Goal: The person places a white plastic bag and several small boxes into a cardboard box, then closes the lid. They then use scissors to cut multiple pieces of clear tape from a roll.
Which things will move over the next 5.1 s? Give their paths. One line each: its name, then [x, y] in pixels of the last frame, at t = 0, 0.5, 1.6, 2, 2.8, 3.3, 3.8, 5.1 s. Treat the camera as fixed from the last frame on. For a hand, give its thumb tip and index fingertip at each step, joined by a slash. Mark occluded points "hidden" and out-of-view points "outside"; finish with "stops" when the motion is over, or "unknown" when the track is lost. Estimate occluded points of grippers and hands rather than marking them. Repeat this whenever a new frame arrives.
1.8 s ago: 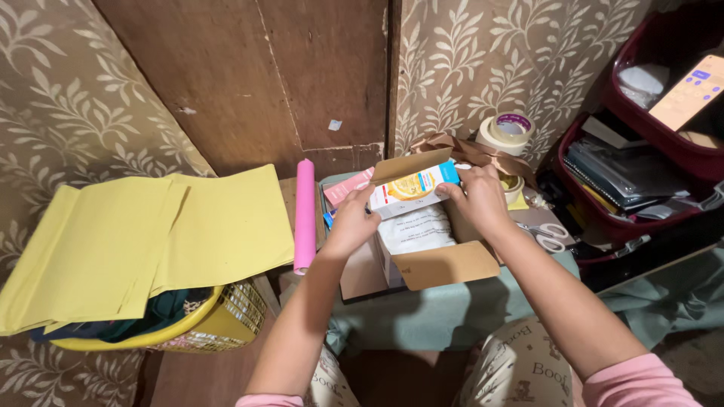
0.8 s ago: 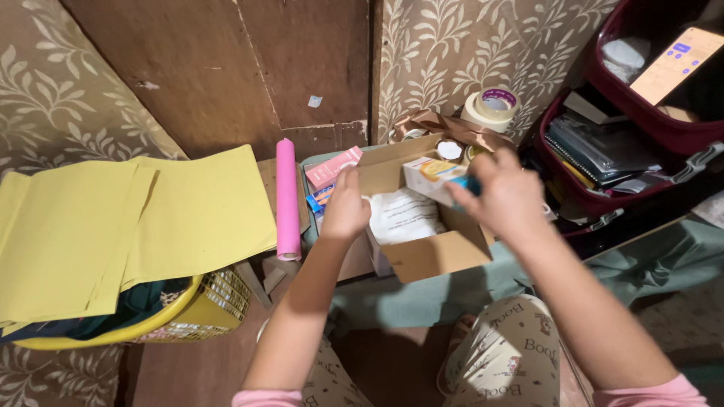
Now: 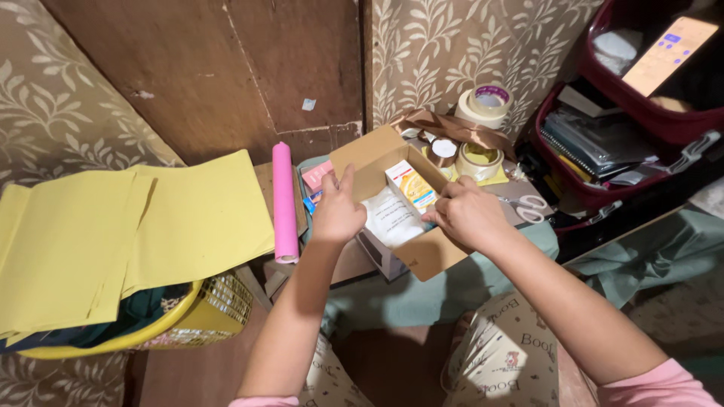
white carton with orange and teal print: [414, 190] [401, 173] [393, 178] [423, 194] [400, 183] [418, 209] stops
small pink carton: [317, 175] [317, 175] [317, 175] [317, 175] [315, 165] [276, 142] [393, 187] [377, 225]
small blue carton: [312, 201] [312, 201] [312, 201] [312, 201] [312, 201] [312, 201] [312, 201] [391, 174]
left hand: [357, 208]/[349, 163] [353, 205]/[342, 164] [347, 205]/[340, 167] [310, 182]/[310, 175] [339, 216]/[331, 173] [300, 160]/[277, 149] [347, 162]/[339, 138] [373, 191]/[373, 190]
right hand: [423, 222]/[439, 212] [416, 205]/[415, 179] [405, 218]/[390, 196] [363, 243]/[347, 199] [381, 199]/[377, 164] [388, 171]/[385, 137] [422, 196]/[432, 150] [406, 181]/[412, 149]

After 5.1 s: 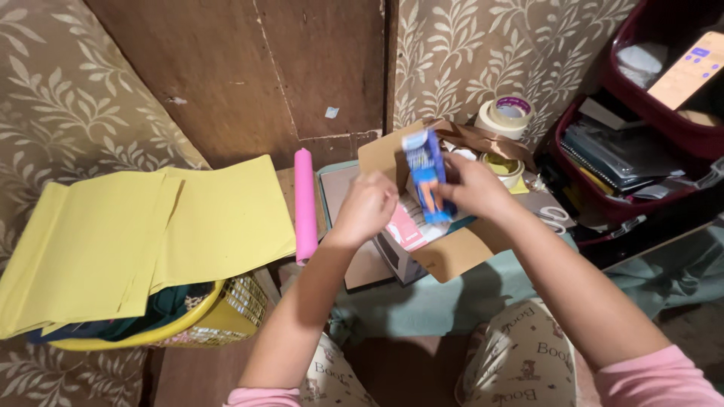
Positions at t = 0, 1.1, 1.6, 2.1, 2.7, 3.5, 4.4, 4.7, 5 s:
small blue carton: [428, 176] [428, 220] [419, 207] [419, 207] [419, 207] [419, 207] hidden hidden hidden
cardboard box with black lid: [421, 220] [421, 220] [416, 213] [411, 213] [396, 216] [392, 211] [398, 207] stops
left hand: [397, 194]/[397, 193] [416, 217]/[413, 200] [364, 177]/[363, 171] [350, 212]/[355, 218] [357, 220]/[340, 201] [348, 181]/[342, 170] [366, 226]/[359, 219] [403, 249]/[397, 234] [384, 245]/[386, 233]
right hand: [431, 185]/[437, 154] [437, 211]/[427, 201] [466, 206]/[463, 196] [453, 163]/[440, 151] [449, 201]/[472, 165] [419, 184]/[426, 146] [446, 205]/[440, 180] [437, 235]/[430, 211] [433, 225]/[428, 209]

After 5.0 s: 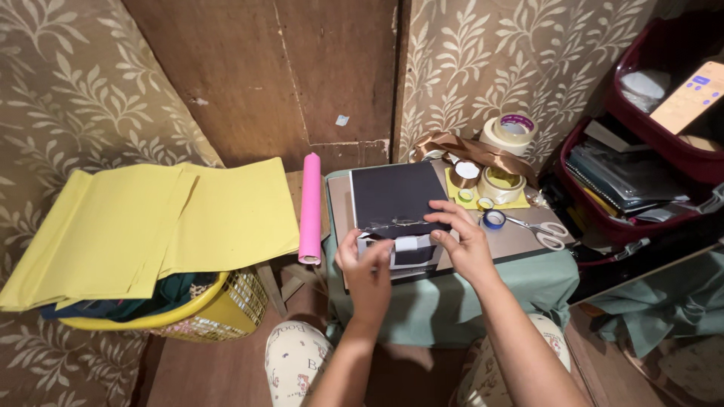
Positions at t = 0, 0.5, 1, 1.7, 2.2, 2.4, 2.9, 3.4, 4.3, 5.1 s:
cardboard box with black lid: [398, 215] [399, 215] [401, 215] [402, 214] [400, 211] [400, 210] [402, 210] [402, 209] [435, 196] [381, 200]
left hand: [384, 252]/[387, 241] [363, 235]/[365, 229] [369, 235]/[370, 230] [411, 248]/[399, 242] [413, 248]/[394, 234] [410, 246]/[396, 237] [408, 248]/[393, 240] [404, 241]/[391, 220] [411, 206]/[370, 182] [359, 202]/[343, 181]
right hand: [433, 237]/[429, 220] [441, 226]/[430, 216] [447, 228]/[433, 218] [429, 248]/[427, 227] [407, 232]/[409, 228] [409, 230]/[411, 228] [412, 230]/[414, 230] [415, 244]/[414, 232] [458, 239]/[469, 219] [415, 211]/[431, 188]

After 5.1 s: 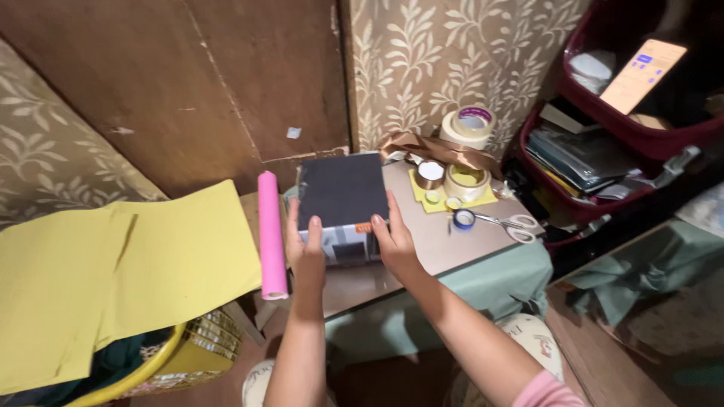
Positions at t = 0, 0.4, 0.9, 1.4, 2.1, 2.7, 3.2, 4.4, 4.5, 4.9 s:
cardboard box with black lid: [343, 208] [343, 203] [345, 197] [348, 197] [363, 191] [363, 191] [363, 191] [221, 210] [227, 215] [227, 215]
pink paper roll: [271, 235] [271, 235] [271, 235] [271, 235] [269, 226] [206, 236] [189, 249] [206, 287] stops
left hand: [315, 218]/[296, 197] [345, 245]/[317, 229] [358, 243]/[327, 235] [300, 252]/[275, 236] [201, 306]/[189, 302] [194, 299]/[198, 284] [233, 284]/[218, 278] [260, 261]/[234, 253] [310, 250]/[296, 238] [429, 215]/[432, 205]
right hand: [378, 218]/[391, 191] [455, 224]/[459, 209] [446, 218]/[454, 201] [332, 263]/[359, 224] [280, 294]/[264, 267] [226, 303]/[205, 280] [294, 259]/[292, 223] [299, 236]/[301, 208] [330, 232]/[329, 209] [457, 205]/[457, 194]

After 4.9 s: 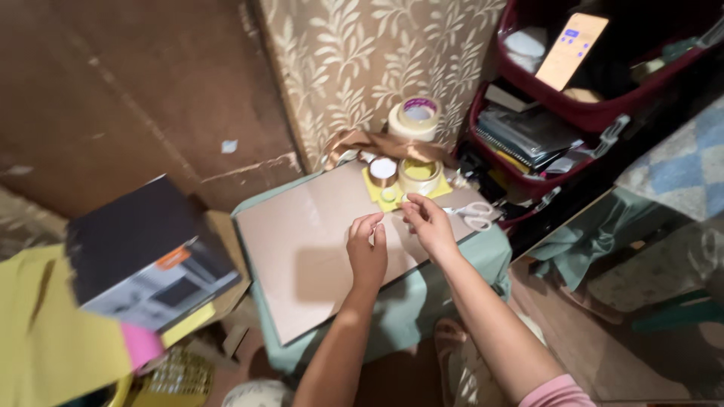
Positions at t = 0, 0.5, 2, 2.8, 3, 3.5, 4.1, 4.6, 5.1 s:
clear tape roll with purple core: [420, 112] [413, 117] [436, 97] [352, 239] [354, 240] [332, 255] [310, 266] stops
cream masking tape roll: [411, 124] [411, 124] [415, 104] [334, 250] [334, 257] stops
left hand: [379, 226]/[381, 215] [383, 176]/[387, 168] [354, 183]/[357, 177] [337, 264]/[327, 250] [335, 266]/[330, 253] [331, 265]/[335, 255] [324, 276]/[323, 265] [323, 284]/[321, 276] [314, 273]/[311, 259]
right hand: [408, 209]/[407, 198] [413, 144]/[420, 119] [426, 131]/[436, 115] [359, 262]/[358, 249] [361, 265]/[365, 252] [358, 272]/[351, 261] [337, 269]/[329, 266] [331, 268]/[327, 266] [337, 274]/[331, 275]

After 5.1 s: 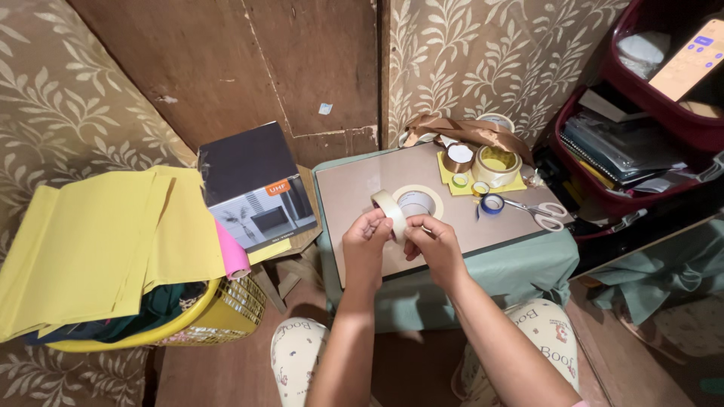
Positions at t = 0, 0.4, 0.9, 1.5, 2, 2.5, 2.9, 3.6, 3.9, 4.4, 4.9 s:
clear tape roll with purple core: [389, 214] [389, 216] [391, 212] [393, 212] [400, 210] [400, 214] [389, 221] [388, 241] [390, 245] [386, 239] [385, 241]
left hand: [388, 222]/[387, 210] [390, 222]/[389, 213] [399, 233]/[397, 223] [391, 221]/[391, 212] [395, 224]/[394, 207] [386, 222]/[386, 219] [388, 229]/[386, 229] [387, 232]/[385, 219] [385, 231]/[382, 220] [378, 228]/[379, 225] [375, 227]/[375, 225]
right hand: [409, 229]/[402, 229] [408, 225]/[403, 229] [410, 221]/[404, 224] [407, 228]/[399, 225] [406, 225]/[401, 227] [399, 233]/[399, 234] [395, 233]/[393, 238] [396, 229]/[396, 233] [394, 237]/[390, 224] [384, 239]/[386, 227] [383, 235]/[384, 231]

